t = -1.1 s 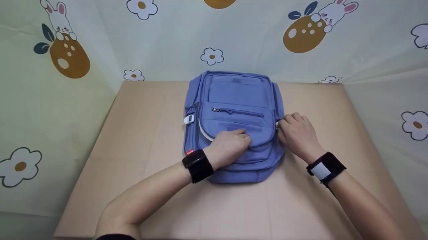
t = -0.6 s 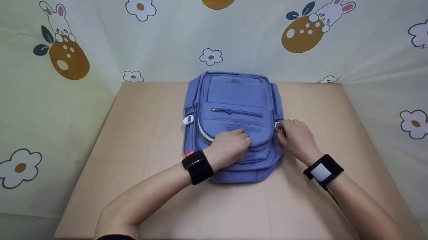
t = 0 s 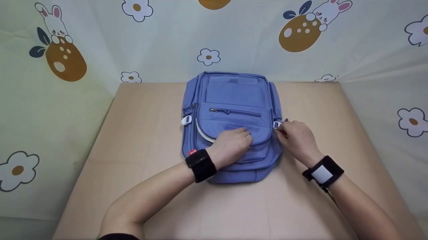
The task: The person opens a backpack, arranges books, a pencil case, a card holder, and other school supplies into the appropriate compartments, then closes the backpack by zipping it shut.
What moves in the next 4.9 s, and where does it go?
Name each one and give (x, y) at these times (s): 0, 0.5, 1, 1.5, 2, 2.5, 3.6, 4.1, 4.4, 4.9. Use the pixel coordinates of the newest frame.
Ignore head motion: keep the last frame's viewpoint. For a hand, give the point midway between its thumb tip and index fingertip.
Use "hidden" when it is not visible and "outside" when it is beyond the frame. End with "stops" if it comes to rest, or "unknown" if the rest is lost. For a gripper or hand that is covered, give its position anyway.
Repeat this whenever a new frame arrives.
left hand: (246, 146) (246, 145) (230, 147) (216, 144) (218, 143) (218, 143) (202, 137) stops
right hand: (274, 134) (271, 148) (270, 147) (272, 151) (257, 155) (240, 155) (241, 156) (221, 153) (218, 153) (248, 146)

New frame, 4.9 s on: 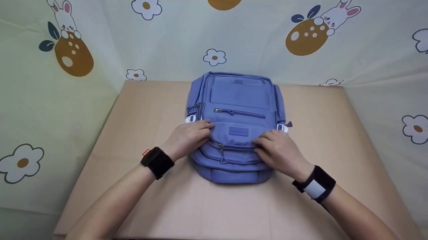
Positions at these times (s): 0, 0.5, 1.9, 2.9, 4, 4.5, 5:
left hand: (207, 139) (212, 139) (201, 145) (204, 144) (194, 127) (194, 123) (194, 122)
right hand: (252, 148) (254, 150) (254, 150) (228, 148) (228, 147) (222, 145) (216, 143)

